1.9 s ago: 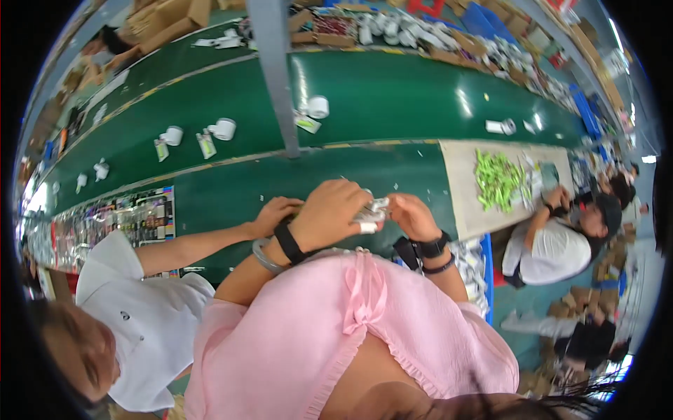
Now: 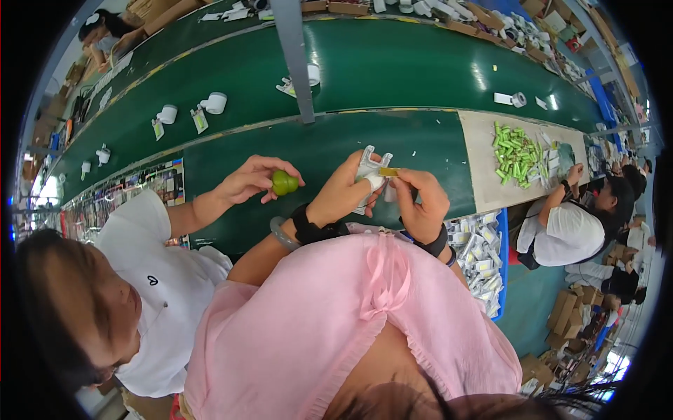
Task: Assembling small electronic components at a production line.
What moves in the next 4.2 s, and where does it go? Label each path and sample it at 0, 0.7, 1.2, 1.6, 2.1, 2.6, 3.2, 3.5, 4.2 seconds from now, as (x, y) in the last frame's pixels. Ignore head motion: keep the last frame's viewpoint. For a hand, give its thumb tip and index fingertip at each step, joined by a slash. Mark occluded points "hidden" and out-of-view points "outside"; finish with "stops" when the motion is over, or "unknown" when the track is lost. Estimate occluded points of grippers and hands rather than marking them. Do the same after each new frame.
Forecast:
left hand: (373, 177)/(379, 161) (379, 186)/(384, 160) (377, 197)/(381, 162) (381, 198)/(386, 165) (380, 196)/(386, 165) (386, 195)/(392, 163) (379, 189)/(388, 162) (383, 195)/(387, 167) (373, 191)/(381, 177)
right hand: (395, 182)/(401, 174) (397, 182)/(402, 180) (396, 191)/(396, 186) (395, 192)/(394, 186) (394, 188)/(394, 181) (396, 183)/(400, 179) (389, 184)/(393, 179) (389, 193)/(391, 189) (386, 195)/(389, 189)

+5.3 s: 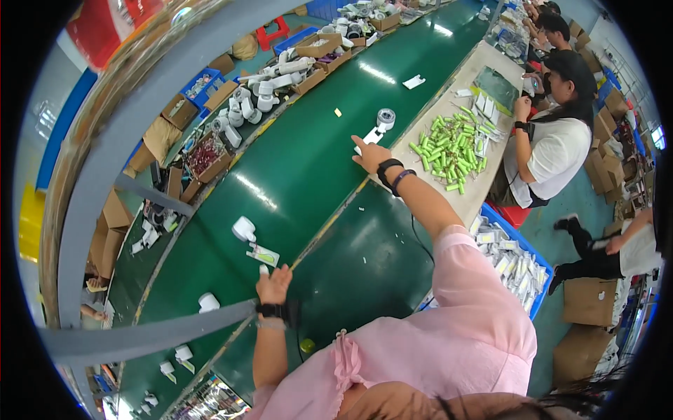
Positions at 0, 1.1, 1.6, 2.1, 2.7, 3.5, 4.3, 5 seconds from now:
white lamp assembly with round reflector: (377, 130) (330, 315) (291, 237) (246, 257) stops
bunch of white LED panels: hidden hidden hidden hidden (494, 295) (510, 277) (512, 272) (531, 269)
left hand: (260, 267)/(275, 268) (311, 300)/(341, 284) (309, 323)/(321, 316) (331, 319)/(343, 314) (460, 307)/(460, 303) (503, 270)/(486, 250) (500, 276)/(490, 272) (516, 279)/(513, 263)
right hand: (355, 159)/(356, 137) (344, 335)/(342, 325) (288, 251)/(278, 224) (384, 325)/(381, 303) (508, 341)/(512, 331) (514, 285)/(523, 278) (506, 285)/(512, 279) (521, 286)/(536, 266)

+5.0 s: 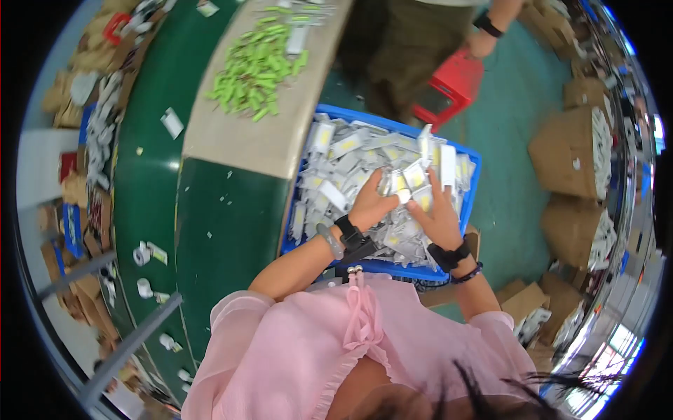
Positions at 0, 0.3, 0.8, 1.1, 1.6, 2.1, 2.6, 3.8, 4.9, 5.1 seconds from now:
bunch of white LED panels: (412, 181) (285, 208) (203, 278) (211, 287) (209, 292) stops
white LED panel with yellow strip: hidden hidden hidden hidden (217, 257) (240, 225) (231, 219) hidden (243, 217) (243, 217)
white LED panel with yellow strip: hidden hidden hidden hidden hidden (186, 277) (229, 242) hidden (233, 230) (233, 230)
white LED panel with yellow strip: hidden hidden hidden hidden hidden hidden hidden (198, 259) (229, 243) (229, 246)
white LED panel with yellow strip: hidden hidden hidden hidden hidden hidden hidden (193, 288) (226, 258) (226, 258)
left hand: (395, 197)/(391, 172) (281, 227)/(271, 198) (200, 279)/(200, 267) (203, 286)/(193, 280) (186, 303)/(181, 296) (180, 274)/(172, 259) (245, 261)/(237, 242) (201, 291)/(190, 282) (205, 299)/(182, 288) (218, 306)/(192, 290)
right hand: (406, 206)/(429, 170) (293, 237)/(299, 183) (206, 292)/(207, 250) (218, 292)/(212, 261) (225, 247)/(210, 247) (254, 237)/(251, 219) (258, 230)/(243, 219) (210, 259)/(207, 252) (243, 243)/(238, 236) (252, 298)/(231, 280)

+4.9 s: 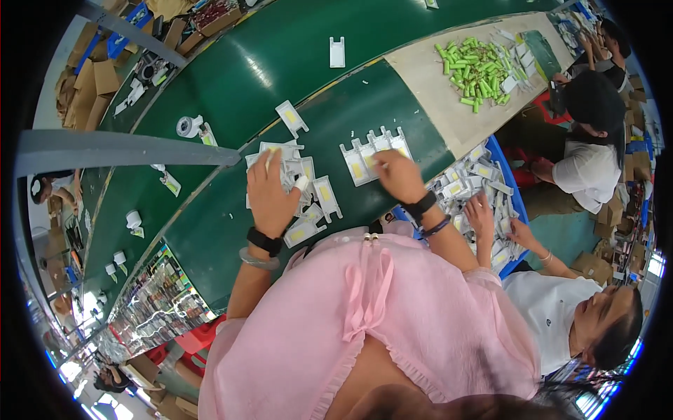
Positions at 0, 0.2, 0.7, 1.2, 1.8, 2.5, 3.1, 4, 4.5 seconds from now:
round green citrus fruit: (262, 219) (262, 219) (262, 219) (262, 219) (262, 219) (262, 219) (262, 219) (233, 233) (211, 218)
white LED panel with yellow strip: (327, 197) (324, 199) (328, 188) (377, 204) (378, 194) (394, 204) (416, 143) stops
white LED panel with yellow strip: hidden hidden (232, 186) (342, 198) (347, 193) (345, 205) (343, 178) stops
white LED panel with yellow strip: hidden hidden hidden hidden hidden hidden hidden (287, 242) (320, 220)
left hand: (293, 183)/(282, 151) (275, 201)/(267, 163) (244, 200)/(233, 175) (325, 207)/(346, 198) (339, 197)/(348, 183) (340, 213)/(350, 200) (311, 211)/(319, 191) (261, 246)/(265, 226) (246, 236)/(249, 224)
right hand: (377, 168)/(376, 159) (328, 219)/(323, 188) (342, 207)/(336, 178) (388, 222)/(391, 195) (381, 209)/(400, 187) (400, 217)/(407, 195) (415, 158)/(425, 149) (297, 227)/(305, 212) (325, 199)/(321, 194)

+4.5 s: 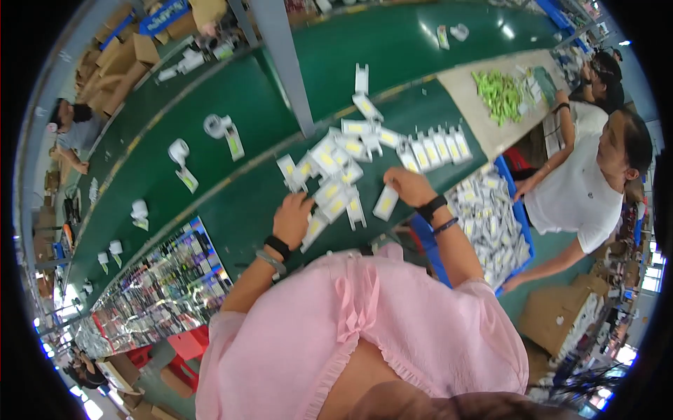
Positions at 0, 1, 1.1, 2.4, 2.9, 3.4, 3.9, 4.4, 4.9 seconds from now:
round green citrus fruit: (312, 166) outside outside hidden hidden hidden hidden hidden hidden
white LED panel with yellow strip: (386, 202) (379, 198) (379, 198) (379, 198) (377, 196) (389, 179) (404, 174) stops
white LED panel with yellow strip: (313, 231) (313, 231) (313, 231) (313, 231) (319, 224) (332, 220) (390, 191) (392, 179) (393, 171)
left hand: (306, 215)/(311, 202) (304, 173)/(306, 160) (299, 176)/(303, 167) (287, 209)/(291, 204) (316, 238)/(314, 217) (327, 232)/(329, 209) (384, 206)/(397, 194) (344, 226)/(351, 202) (325, 233)/(325, 207)
right hand: (390, 184)/(386, 181) outside outside (424, 212)/(415, 192) (366, 217)/(380, 204) (389, 198)/(388, 184) (411, 196)/(405, 179) (399, 199)/(397, 184) (364, 217)/(356, 205)

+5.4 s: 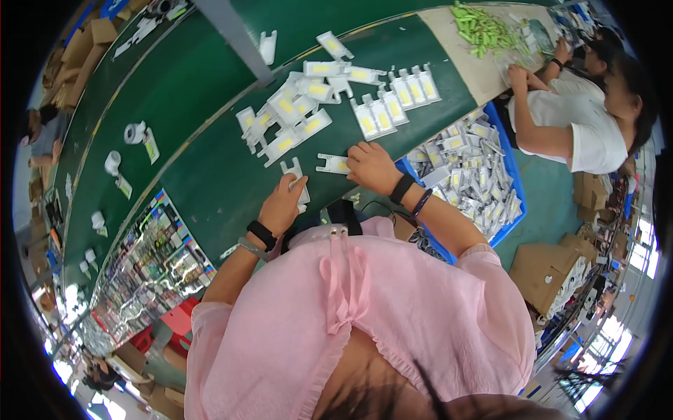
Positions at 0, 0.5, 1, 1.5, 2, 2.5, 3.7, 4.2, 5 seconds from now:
white LED panel with yellow strip: (335, 164) (355, 128) (359, 133) stops
white LED panel with yellow strip: (297, 182) (343, 145) stops
white LED panel with yellow strip: (313, 124) (313, 124) (295, 135) (306, 159) stops
white LED panel with yellow strip: hidden hidden hidden (224, 174) (225, 190) (291, 198) (289, 180) hidden hidden
white LED panel with yellow strip: hidden hidden hidden hidden (249, 167) (259, 160) (296, 168) stops
white LED panel with yellow strip: hidden hidden hidden (254, 187) (248, 189) (248, 189) (248, 189) (240, 180) (259, 193)
left hand: (295, 207)/(304, 180) (344, 172)/(353, 144) (283, 161)/(280, 128) (256, 178)/(247, 156) (221, 195)/(215, 180) (284, 210)/(286, 181) (226, 193)/(211, 177) (198, 206)/(189, 188) (202, 204)/(202, 185)
right hand: (352, 178)/(352, 168) (359, 144)/(367, 137) (315, 138)/(306, 127) (314, 184)/(325, 167) (254, 159)/(240, 155) (259, 150)/(248, 145) (304, 180)/(303, 175) (260, 165)/(252, 156) (225, 186)/(220, 170)

